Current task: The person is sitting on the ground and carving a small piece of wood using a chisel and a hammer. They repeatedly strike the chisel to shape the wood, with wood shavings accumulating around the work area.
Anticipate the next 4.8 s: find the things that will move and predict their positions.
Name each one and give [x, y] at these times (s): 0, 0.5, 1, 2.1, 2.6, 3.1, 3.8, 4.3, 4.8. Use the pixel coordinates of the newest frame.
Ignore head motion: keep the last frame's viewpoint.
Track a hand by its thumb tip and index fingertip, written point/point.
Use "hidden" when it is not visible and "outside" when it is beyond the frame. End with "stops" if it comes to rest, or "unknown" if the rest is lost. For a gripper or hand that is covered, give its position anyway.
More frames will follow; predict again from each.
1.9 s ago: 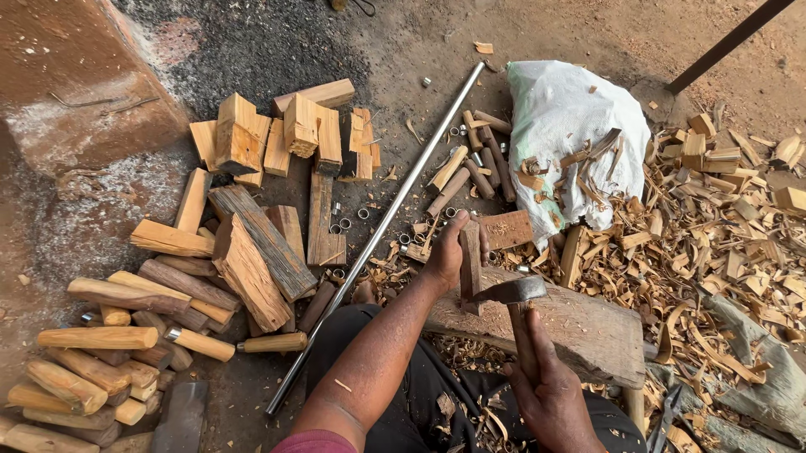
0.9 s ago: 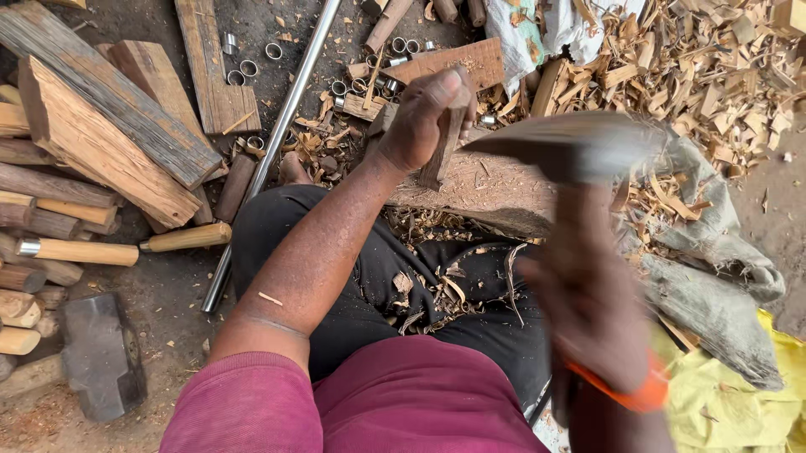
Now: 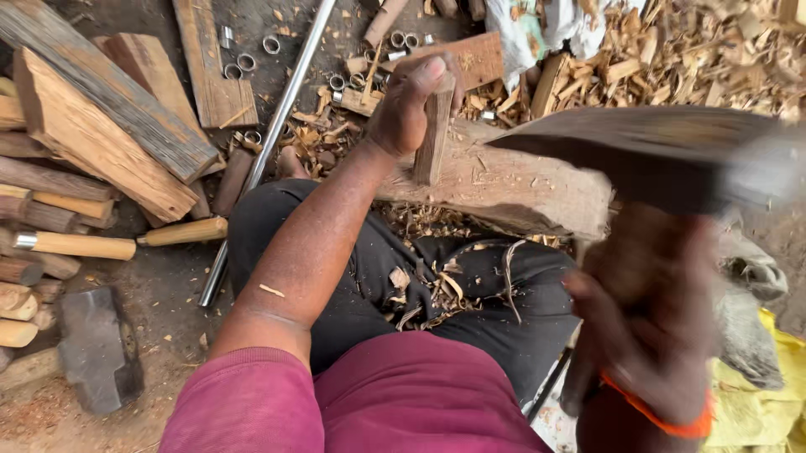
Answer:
adze hammer with steel head and wooden handle: [649, 233] [496, 199] [480, 222] [623, 204] [687, 230] [678, 228] [487, 208] [519, 195] [486, 201]
left hand: [432, 69]/[450, 99] [434, 69]/[447, 97] [441, 60]/[456, 96] [442, 75]/[458, 99] [438, 66]/[461, 86] [429, 62]/[452, 90] [432, 62]/[450, 101] stops
right hand: [567, 276]/[666, 195] [491, 262]/[522, 190] [474, 259]/[492, 195] [533, 259]/[583, 192] [565, 269]/[625, 225] [553, 273]/[615, 209] [477, 247]/[495, 176] [504, 241]/[538, 161] [473, 248]/[501, 166]

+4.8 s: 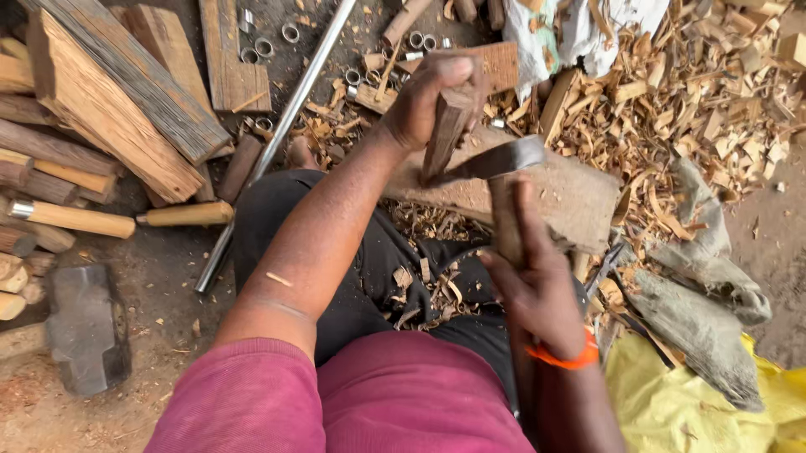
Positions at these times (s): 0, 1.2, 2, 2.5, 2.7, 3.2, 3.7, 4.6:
adze hammer with steel head and wooden handle: [506, 211] [529, 237] [511, 202] [574, 200] [556, 210] [511, 204] [738, 231] [507, 217]
left hand: [461, 65]/[473, 102] [462, 58]/[488, 80] [484, 82]/[473, 115] [487, 88]/[480, 120] [486, 96]/[480, 119] [465, 57]/[470, 90] [486, 89]/[482, 115] [466, 60]/[469, 94]
right hand: [488, 257]/[526, 178] [509, 267]/[556, 211] [512, 257]/[546, 186] [527, 242]/[572, 173] [550, 284]/[601, 226] [497, 259]/[513, 239] [612, 295]/[710, 230] [495, 262]/[509, 185]

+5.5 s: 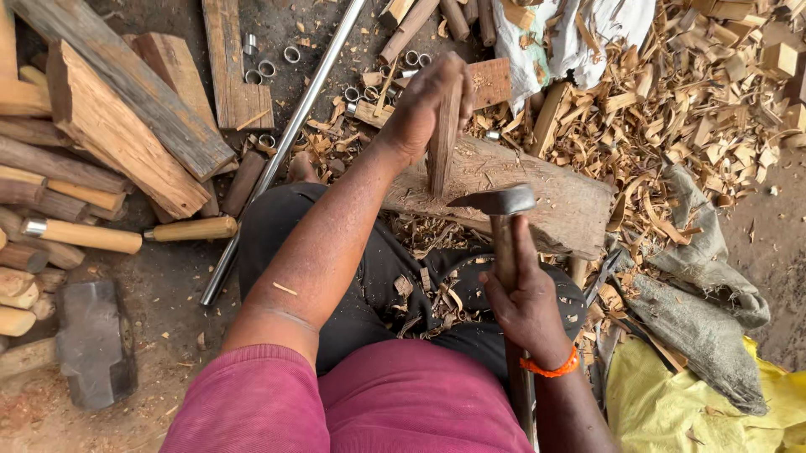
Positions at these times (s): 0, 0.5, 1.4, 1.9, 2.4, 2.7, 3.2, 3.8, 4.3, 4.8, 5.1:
small brown wooden stick: [445, 135] [448, 138] [452, 155] [452, 155] [450, 153] [455, 155] [449, 153] [447, 154] [444, 150] [448, 133] [449, 135]
adze hammer with steel head and wooden handle: [504, 245] [498, 248] [522, 220] [573, 220] [554, 217] [655, 220] [634, 231] [532, 241] [525, 226] [503, 238] [503, 235]
left hand: [452, 70]/[463, 88] [464, 71]/[476, 109] [473, 105]/[469, 126] [471, 107]/[474, 134] [476, 99]/[472, 127] [473, 109]/[475, 133] [465, 97]/[468, 122] [471, 96]/[475, 123] [456, 89]/[464, 115] [464, 78]/[476, 93] [476, 95]/[459, 84]
right hand: [486, 278]/[525, 218] [481, 280]/[516, 219] [504, 275]/[514, 203] [552, 279]/[607, 209] [540, 272]/[584, 209] [569, 281]/[619, 218] [545, 267]/[639, 183] [509, 283]/[539, 210] [496, 268]/[524, 198] [487, 262]/[518, 204] [486, 263]/[517, 206]

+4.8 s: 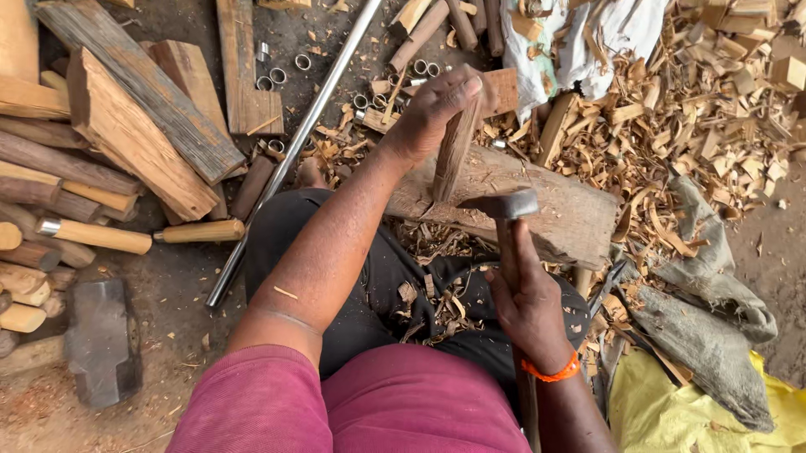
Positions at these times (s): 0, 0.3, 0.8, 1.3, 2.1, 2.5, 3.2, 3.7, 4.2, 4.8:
small brown wooden stick: [456, 143] [457, 145] [452, 139] [455, 137] [448, 139] [455, 146] [470, 169] [458, 171] [460, 157] [466, 172]
adze hammer with steel head and wooden handle: [509, 249] [509, 246] [511, 246] [510, 247] [509, 247] [508, 245] [541, 236] [556, 225] [534, 221] [523, 238]
left hand: [474, 90]/[485, 104] [485, 107]/[468, 95] [470, 84]/[473, 103] [459, 67]/[485, 84] [469, 85]/[464, 87] [463, 84]/[478, 111] [495, 127]/[485, 144] [490, 119]/[477, 135] [482, 111]/[475, 131] [502, 132]/[483, 144]
right hand: [492, 272]/[524, 215] [491, 273]/[524, 217] [488, 273]/[524, 214] [487, 272]/[521, 214] [488, 275]/[523, 214] [494, 276]/[525, 212] [524, 284]/[565, 204] [530, 261]/[590, 183] [510, 260]/[561, 180] [515, 273]/[543, 214]

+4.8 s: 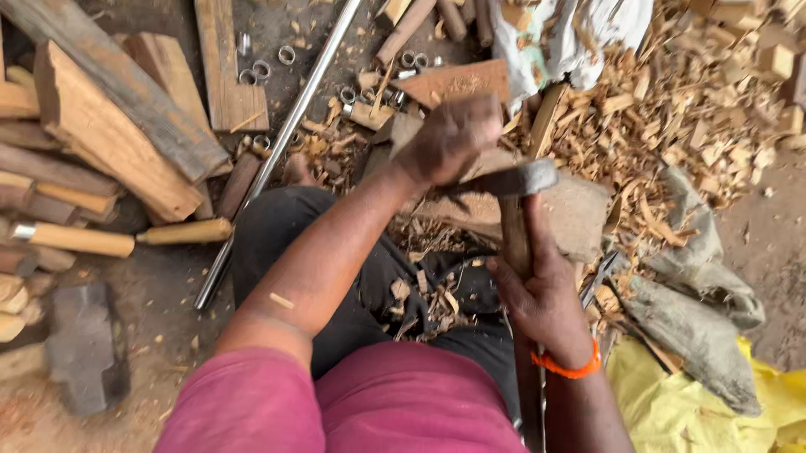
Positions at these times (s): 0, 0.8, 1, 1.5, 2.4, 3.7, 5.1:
small brown wooden stick: [457, 167] [454, 170] [451, 164] [447, 152] [457, 159] [439, 138] [443, 152]
adze hammer with steel head and wooden handle: [515, 233] [514, 227] [623, 238] [598, 237] [516, 232] [498, 239] [628, 259]
left hand: [493, 126]/[474, 139] [480, 128]/[472, 142] [475, 118]/[465, 134] [461, 97]/[468, 124] [479, 112]/[477, 135] [458, 83]/[457, 109] [463, 101]/[466, 127]
right hand: [508, 268]/[535, 208] [498, 260]/[532, 189] [563, 292]/[646, 221] [559, 290]/[610, 223] [499, 260]/[531, 185] [486, 269]/[511, 202] [568, 299]/[637, 228]

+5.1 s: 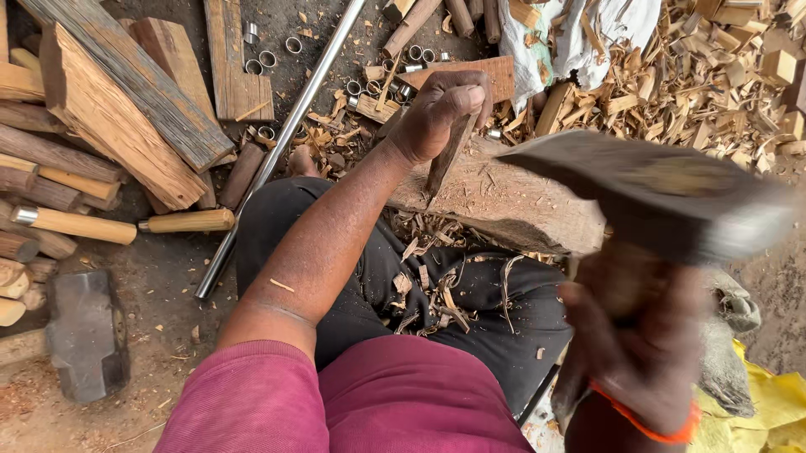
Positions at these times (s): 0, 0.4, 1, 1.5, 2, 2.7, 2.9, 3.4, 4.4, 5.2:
small brown wooden stick: [451, 147] [453, 148] [437, 126] [436, 129] [442, 116] [481, 63] [511, 89] [453, 48] [454, 122] [477, 134]
adze hammer with steel head and wooden handle: [636, 258] [631, 246] [541, 237] [537, 245] [539, 243] [524, 229] [523, 223] [521, 220] [661, 286] [536, 240]
left hand: [473, 96]/[474, 123] [478, 97]/[473, 124] [428, 30]/[444, 65] [436, 43]/[456, 86] [448, 44]/[457, 55] [443, 62]/[429, 49] [459, 117]/[476, 62] [456, 100]/[475, 56] [435, 60]/[469, 110] [485, 98]/[496, 114]
right hand: [574, 296]/[645, 227] [556, 289]/[628, 207] [518, 262]/[565, 200] [509, 262]/[558, 205] [509, 262]/[557, 205] [496, 255]/[538, 200] [493, 250]/[537, 194] [494, 247]/[537, 191] outside [512, 273]/[563, 220]

